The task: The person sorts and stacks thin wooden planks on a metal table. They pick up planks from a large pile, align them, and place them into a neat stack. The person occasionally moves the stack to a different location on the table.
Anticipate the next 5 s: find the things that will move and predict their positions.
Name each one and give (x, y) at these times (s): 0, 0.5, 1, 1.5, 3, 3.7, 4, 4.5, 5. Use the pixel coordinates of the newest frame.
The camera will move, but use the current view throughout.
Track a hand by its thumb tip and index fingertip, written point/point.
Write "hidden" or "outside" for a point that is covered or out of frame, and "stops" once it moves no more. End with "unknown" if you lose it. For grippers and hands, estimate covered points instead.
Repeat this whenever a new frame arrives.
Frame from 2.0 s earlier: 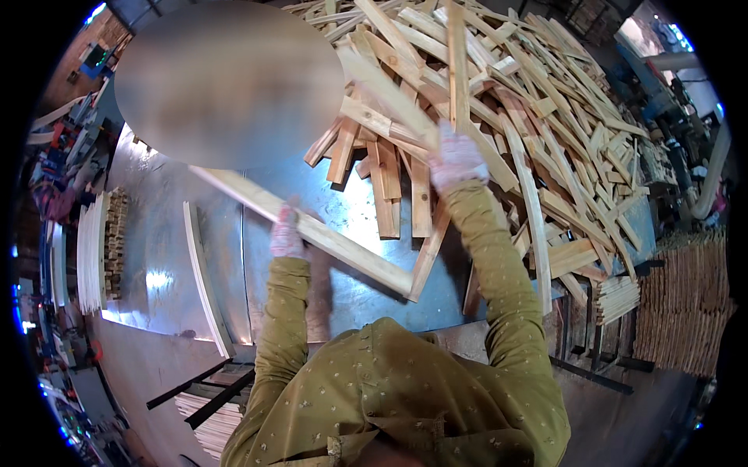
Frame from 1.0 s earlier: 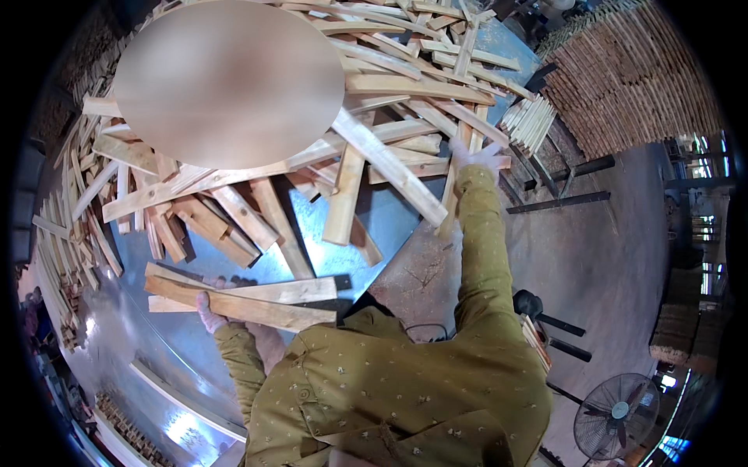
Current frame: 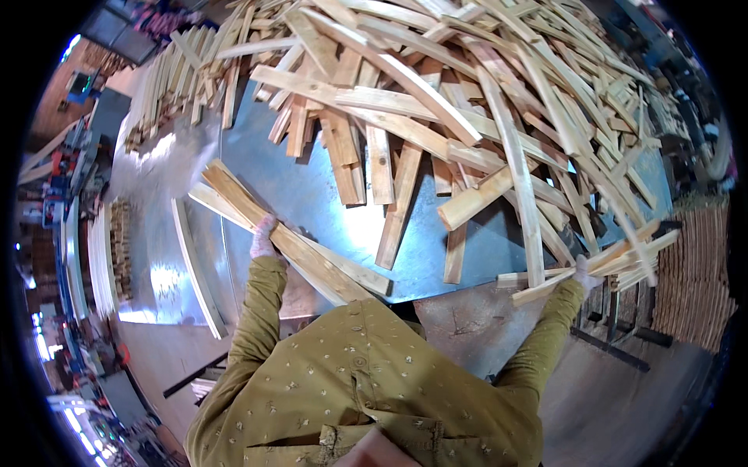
pale wooden plank: (286, 245) (235, 241) (226, 248) (220, 251) (193, 258) stops
brown wooden plank: (286, 239) (215, 258) (178, 264) (155, 274) (160, 255) (160, 255) (160, 255) (160, 255) (188, 261)
light wooden plank: (584, 266) (438, 72) (286, 225) (256, 232) (267, 208) (198, 259) stops
curved wooden plank: (614, 259) (410, 6) (258, 156) (261, 181) (261, 181) (261, 181) (283, 158) (218, 221) (204, 253)
left hand: (272, 217)/(280, 220) (236, 217)/(244, 222) (245, 252)/(225, 253) (215, 239)/(224, 236) (224, 289)/(211, 286) (231, 299)/(200, 295) (227, 296)/(198, 292) (256, 273)/(259, 255) (232, 306)/(204, 300)
right hand: (577, 254)/(595, 275) (465, 99)/(473, 26) (283, 197)/(292, 150) (236, 292)/(245, 257) (286, 241)/(293, 221) (228, 276)/(234, 255) (327, 211)/(337, 179) (251, 258)/(251, 234) (276, 276)/(270, 237)

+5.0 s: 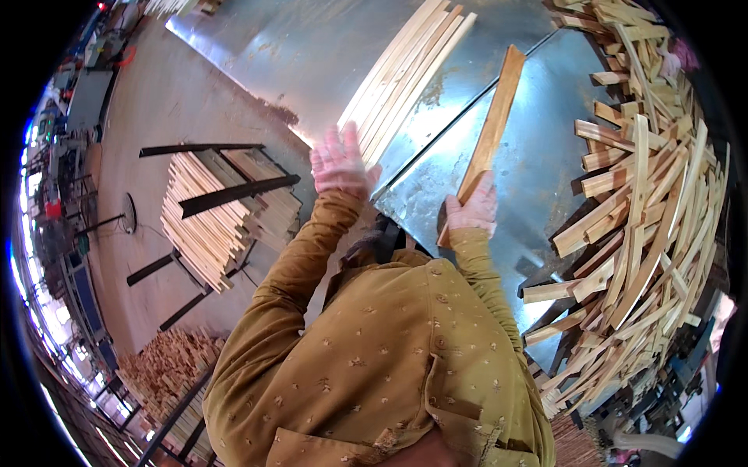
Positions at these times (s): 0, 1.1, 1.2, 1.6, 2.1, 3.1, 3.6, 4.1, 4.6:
brown wooden plank: (486, 142) (649, 379) (623, 449) (539, 438) (554, 416) hidden hidden hidden hidden
bundle of brown-streaked planks: hidden hidden hidden hidden hidden (605, 329) (610, 307) (582, 298) (577, 305)
left hand: (375, 166)/(350, 124) (528, 254)/(543, 220) (535, 276)/(548, 242) (592, 381)/(608, 374) (604, 386)/(617, 388) (632, 314)/(629, 309) (601, 336)/(600, 314) (574, 326)/(582, 291) (580, 331)/(582, 275)
right hand: (450, 198)/(493, 174) (515, 336)/(529, 321) (542, 375)/(553, 363) (520, 418)/(518, 417) (536, 395)/(533, 395) (621, 345)/(616, 326) (633, 339)/(641, 321) (594, 336)/(623, 333) (643, 324)/(672, 328)

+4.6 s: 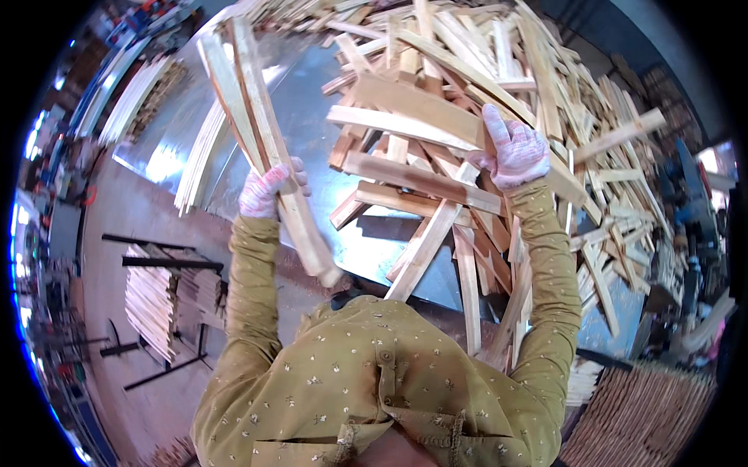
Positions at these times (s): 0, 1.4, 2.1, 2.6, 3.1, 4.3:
bundle of brown-streaked planks: (267, 158) (293, 203) (281, 220) (269, 191) (260, 192) (250, 170)
bundle of pale curved planks: hidden hidden (547, 215) (428, 142) (358, 121) (284, 150)
left hand: (283, 173)/(284, 148) (301, 224)/(279, 205) (286, 216)/(286, 216) (278, 207)/(259, 196) (266, 210)/(257, 200) (252, 167)/(251, 168)
right hand: (468, 158)/(480, 107) (498, 192)/(517, 167) (520, 272)/(540, 259) (416, 175)/(451, 153) (337, 175)/(353, 182) (276, 192)/(289, 182)

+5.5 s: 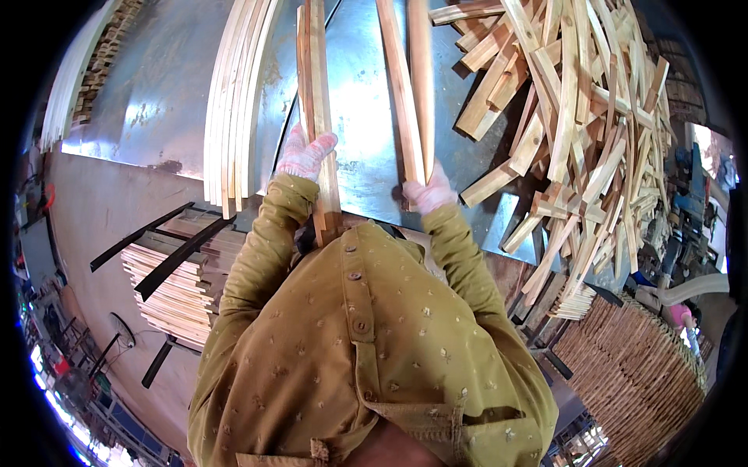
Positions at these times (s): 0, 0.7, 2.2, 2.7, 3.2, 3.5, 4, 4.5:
bundle of brown-streaked planks: (317, 123) (324, 117) (314, 87) (320, 76) (236, 186) (222, 323) (271, 373) (371, 420)
bundle of pale curved planks: (411, 99) (395, 95) outside hidden hidden hidden hidden hidden
left hand: (332, 134)/(315, 118) (336, 136)/(329, 130) (330, 141)/(318, 131) (329, 139)/(314, 119) (240, 196)/(248, 180) (238, 321)/(236, 318) (273, 360)/(277, 355) (372, 411)/(375, 416)
right hand: (406, 185)/(416, 155) (411, 185)/(451, 157) (338, 35)/(348, 14) outside (335, 169)/(330, 148) (318, 251)/(301, 235) (313, 360)/(289, 352) (370, 332)/(348, 338)

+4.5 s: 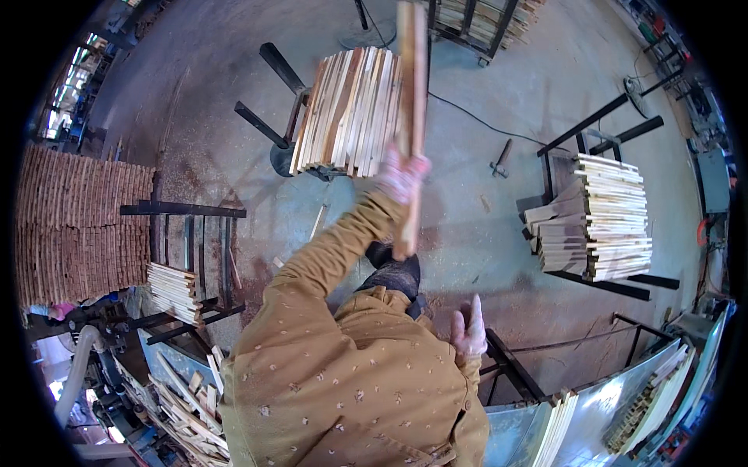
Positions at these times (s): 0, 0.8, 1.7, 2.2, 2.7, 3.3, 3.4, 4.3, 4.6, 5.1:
bundle of brown-streaked planks: (410, 128) (334, 117) hidden hidden hidden hidden hidden hidden hidden hidden
whitish curved plank: hidden hidden (285, 382) (275, 388) (291, 341) (281, 417) (306, 428) (456, 421) (494, 443) (519, 446)
yellowish curved plank: (317, 224) (317, 224) (317, 224) (319, 242) (245, 256) (234, 399) (250, 410) (401, 443) (407, 451) (430, 456)
left hand: (418, 160)/(401, 131) (340, 131)/(332, 127) (332, 349)/(343, 351) (261, 393)/(263, 389) (273, 318)/(285, 312) (277, 418)/(273, 411) (313, 436)/(295, 427) (447, 419)/(453, 415) (487, 419)/(497, 419) (492, 440)/(512, 447)
right hand: (456, 314)/(478, 297) (390, 256)/(408, 248) (301, 290)/(298, 287) (315, 244)/(318, 236) (243, 256)/(243, 257) (225, 405)/(229, 409) (241, 420)/(246, 424) (375, 444)/(404, 435) (390, 447)/(405, 440) (407, 440)/(412, 449)

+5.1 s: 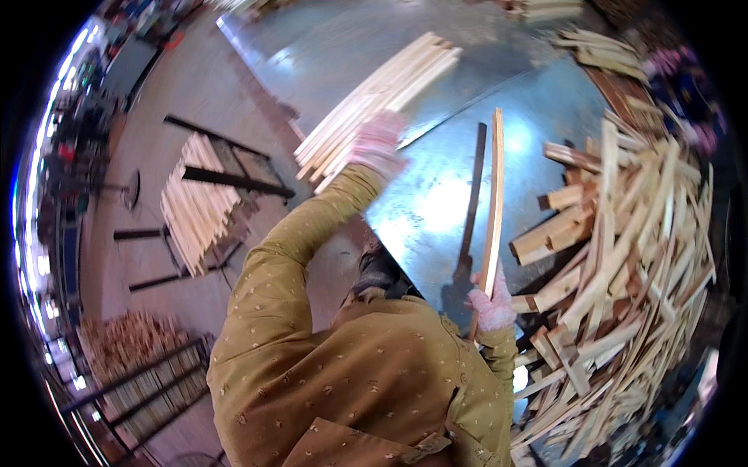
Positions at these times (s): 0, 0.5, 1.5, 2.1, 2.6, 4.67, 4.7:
yellowish curved plank: (493, 216) (458, 175) (515, 191) (535, 199) (552, 230) (539, 396) (539, 396)
pinkish wooden plank: hidden hidden (534, 165) (530, 172) (551, 213) (535, 275) (535, 275)
long pinkish plank: hidden hidden hidden (614, 334) (573, 322) outside outside
golden wooden plank: hidden hidden hidden (622, 359) (610, 359) (540, 429) (549, 436)
cream wooden plank: hidden hidden hidden hidden hidden (630, 313) (621, 291)
left hand: (413, 160)/(403, 117) (405, 202)/(411, 177) (494, 228)/(498, 198) (494, 215)/(501, 208) (493, 263)/(502, 244) (575, 324)/(569, 311) (574, 315)/(566, 303)
right hand: (473, 293)/(493, 256) (570, 350)/(610, 340) (553, 211)/(572, 202) (563, 258)/(583, 290) (603, 351)/(628, 344) (489, 466)/outside (489, 465)/outside

